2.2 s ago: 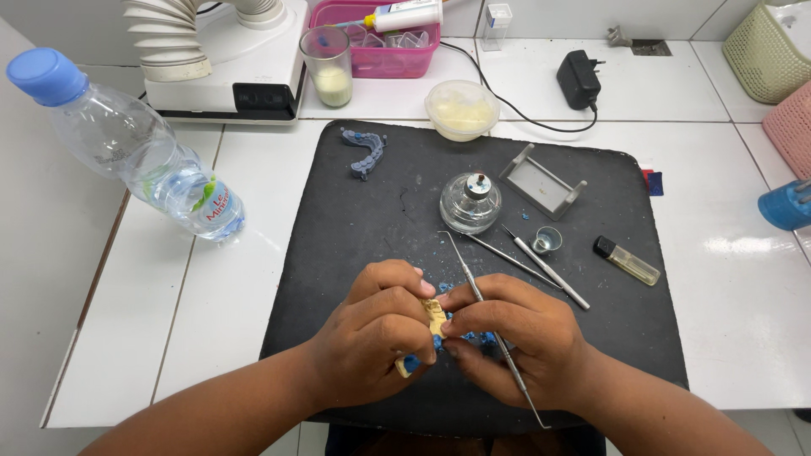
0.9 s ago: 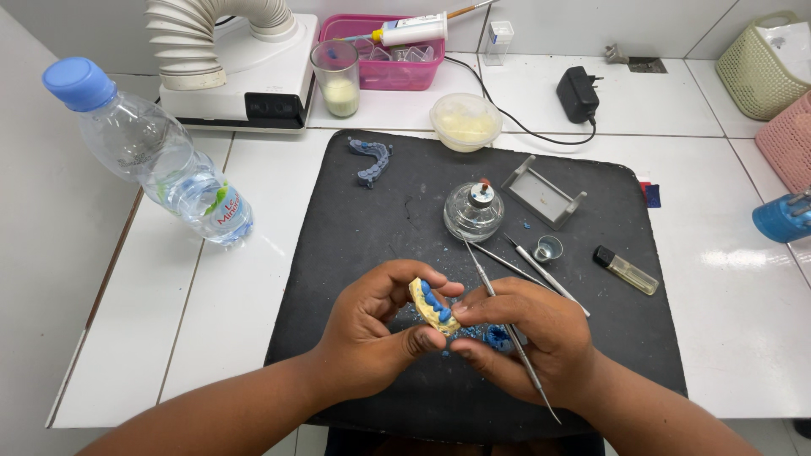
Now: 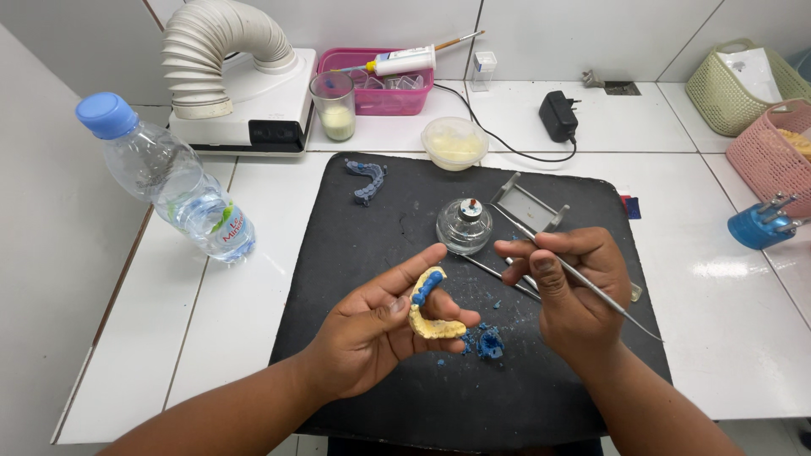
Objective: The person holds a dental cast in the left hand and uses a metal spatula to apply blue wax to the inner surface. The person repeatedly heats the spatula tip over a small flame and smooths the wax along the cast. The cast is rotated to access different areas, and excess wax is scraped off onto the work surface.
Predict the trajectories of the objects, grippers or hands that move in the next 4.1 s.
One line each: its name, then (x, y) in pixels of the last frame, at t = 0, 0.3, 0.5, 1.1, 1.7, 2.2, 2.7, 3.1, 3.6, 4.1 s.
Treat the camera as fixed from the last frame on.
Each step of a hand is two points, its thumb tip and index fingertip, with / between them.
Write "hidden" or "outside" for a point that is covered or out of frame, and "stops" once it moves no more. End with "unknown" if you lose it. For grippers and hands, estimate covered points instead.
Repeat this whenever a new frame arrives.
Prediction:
yellow dental cast with blue wax: (426, 308) (427, 315) (423, 320) (422, 272) (422, 262) (419, 255) (419, 242) (419, 249) (434, 262) (436, 261)
double-ended metal wax spatula: (574, 272) (597, 258) (599, 258) (616, 326) (627, 327) (622, 292) (610, 284) (553, 225) (563, 272) (559, 277)
black work mat: (470, 285) (470, 285) (470, 285) (470, 285) (470, 285) (472, 286) (466, 269) stops
left hand: (406, 295)/(444, 251) (403, 294)/(452, 259) (403, 289)/(454, 261) (409, 275)/(422, 234) (415, 263)/(421, 229) (411, 255)/(421, 222) (414, 242)/(429, 207) (409, 246)/(418, 215) (424, 265)/(435, 228) (427, 264)/(439, 228)
right hand: (543, 262)/(545, 244) (560, 254)/(562, 242) (561, 252)/(565, 236) (568, 314)/(574, 311) (597, 319)/(591, 322) (588, 290)/(589, 296) (578, 280)/(577, 287) (519, 232)/(526, 228) (537, 299)/(542, 293) (526, 303)/(536, 299)

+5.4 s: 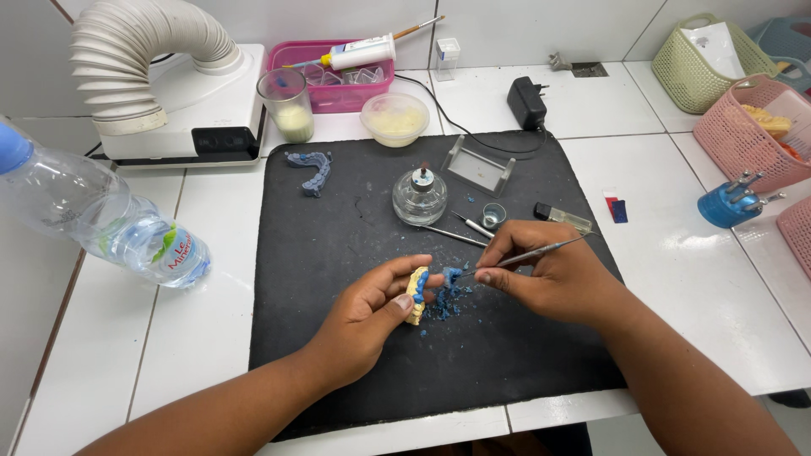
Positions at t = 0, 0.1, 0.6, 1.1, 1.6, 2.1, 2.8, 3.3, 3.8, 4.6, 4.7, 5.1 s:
yellow dental cast with blue wax: (417, 294) (416, 294) (423, 301) (386, 264) (394, 271) (396, 273) (398, 275) (376, 261) (384, 263) (389, 268) stops
double-ended metal wax spatula: (527, 255) (529, 255) (519, 241) (507, 239) (502, 241) (500, 244) (498, 246) (508, 240) (498, 240) (494, 236) (497, 233) (504, 236)
lump of blue wax: (451, 276) (451, 278) (474, 304) stops
left hand: (407, 297)/(429, 261) (408, 297)/(427, 262) (415, 304)/(436, 270) (371, 270)/(386, 229) (381, 277)/(397, 236) (383, 279)/(399, 238) (386, 281)/(404, 239) (360, 268)/(372, 226) (368, 266)/(383, 227) (374, 270)/(390, 233) stops
right hand: (481, 281)/(492, 272) (482, 276)/(492, 269) (476, 269)/(490, 267) (471, 265)/(483, 264) (458, 266)/(478, 266) (457, 270)/(472, 271) (457, 274)/(472, 274) (469, 257)/(483, 259) (454, 258)/(466, 258) (452, 253)/(465, 255) (455, 248)/(468, 251) (466, 256)/(487, 257)

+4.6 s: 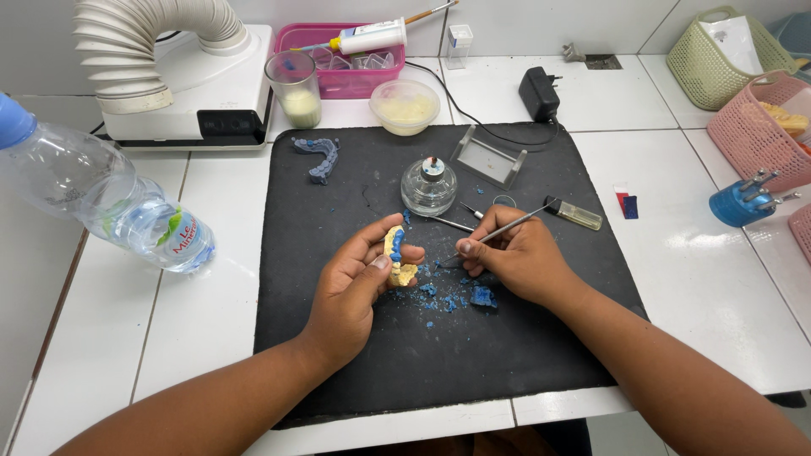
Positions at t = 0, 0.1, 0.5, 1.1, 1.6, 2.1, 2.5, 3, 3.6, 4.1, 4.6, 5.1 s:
double-ended metal wax spatula: (504, 228) (508, 224) (515, 228) (512, 234) (513, 236) (518, 228) (532, 201) (507, 165) (499, 168) (499, 169) (502, 167) (502, 176)
right hand: (461, 244)/(474, 247) (465, 239)/(477, 242) (475, 247)/(496, 249) (473, 261)/(493, 261) (473, 264)/(491, 263) (481, 251)/(493, 249) (508, 205)/(506, 207) (487, 163)/(480, 155) (478, 170)/(471, 160) (479, 169)/(472, 160) (484, 166)/(474, 161) (472, 174)/(473, 164)

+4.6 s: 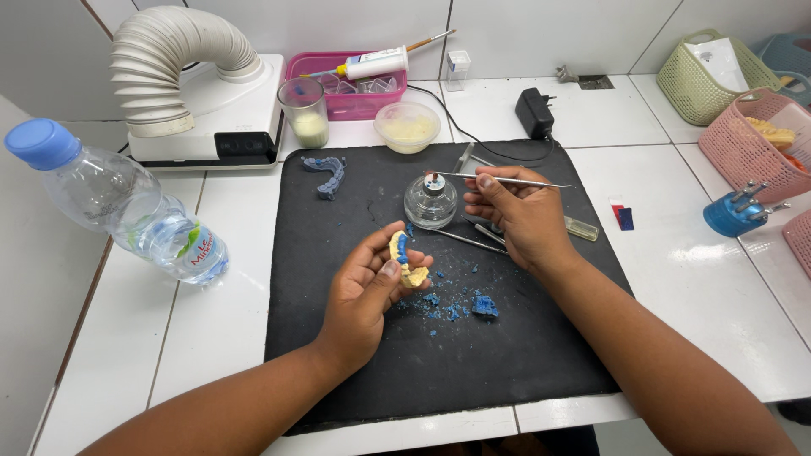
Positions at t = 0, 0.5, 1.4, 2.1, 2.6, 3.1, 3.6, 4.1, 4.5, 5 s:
yellow dental cast with blue wax: (405, 260) (404, 260) (407, 261) (438, 310) (441, 322) (434, 333) stops
double-ended metal wax spatula: (502, 179) (502, 187) (496, 189) (559, 261) (580, 294) (579, 317) (582, 322) stops
left hand: (392, 262)/(402, 228) (392, 262)/(402, 227) (394, 263)/(405, 229) (424, 300)/(454, 271) (424, 310)/(463, 280) (415, 301)/(470, 290) (418, 301)/(471, 293) stops
right hand: (485, 178)/(476, 173) (475, 186)/(475, 176) (466, 191)/(463, 176) (522, 263)/(520, 263) (535, 300)/(530, 296) (526, 323)/(518, 313) (522, 331)/(514, 321) (526, 328)/(520, 322) stops

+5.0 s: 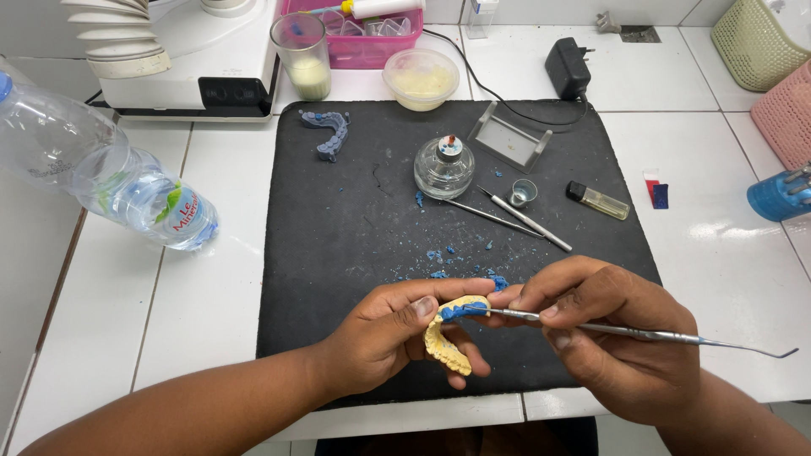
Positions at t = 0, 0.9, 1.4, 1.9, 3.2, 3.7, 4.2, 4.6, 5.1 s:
yellow dental cast with blue wax: (446, 331) (451, 327) (447, 331) (447, 325) (434, 312) (435, 313) (436, 316) (434, 317) (459, 345)
double-ended metal wax spatula: (630, 332) (528, 162) (514, 163) (517, 161) (596, 299) (597, 301) (600, 302) (610, 302) (644, 224)
left hand: (429, 293)/(489, 287) (433, 293)/(487, 283) (433, 295)/(486, 285) (434, 292)/(486, 280) (418, 277)/(473, 270) (418, 279)/(474, 271) (419, 282)/(474, 274) (418, 283)/(474, 274) (428, 338)/(484, 298)
right hand: (556, 330)/(548, 322) (495, 160)/(495, 150) (482, 161)/(481, 149) (487, 157)/(485, 148) (537, 304)/(531, 297) (538, 307)/(531, 296) (538, 309)/(532, 299) (550, 305)/(547, 296) (616, 219)/(608, 218)

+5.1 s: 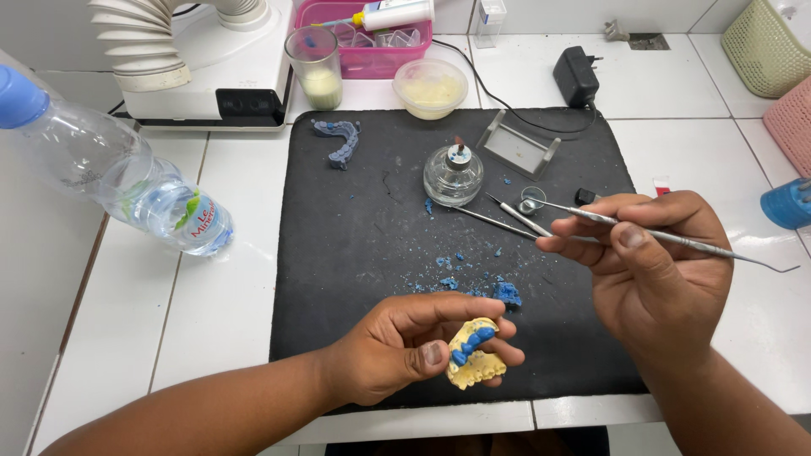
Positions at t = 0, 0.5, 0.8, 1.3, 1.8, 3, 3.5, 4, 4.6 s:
yellow dental cast with blue wax: (474, 353) (478, 360) (409, 244) (421, 249) (424, 253) (429, 259) (420, 256) (432, 274) (418, 274)
double-ended metal wax spatula: (659, 234) (606, 236) (560, 237) (544, 253) (540, 258) (558, 248) (563, 153) (546, 145) (580, 291)
left hand: (443, 346)/(498, 306) (448, 349)/(505, 304) (387, 252)/(414, 193) (406, 258)/(423, 205) (409, 261)/(428, 210) (413, 265)/(435, 216) (405, 264)/(422, 213) (427, 295)/(425, 243) (428, 312)/(393, 266)
right hand: (630, 229)/(623, 228) (566, 236)/(568, 231) (522, 252)/(529, 250) (503, 276)/(517, 279) (501, 281)/(513, 282) (513, 270)/(524, 267) (519, 149)/(528, 151) (504, 140)/(512, 139) (535, 286)/(550, 273)

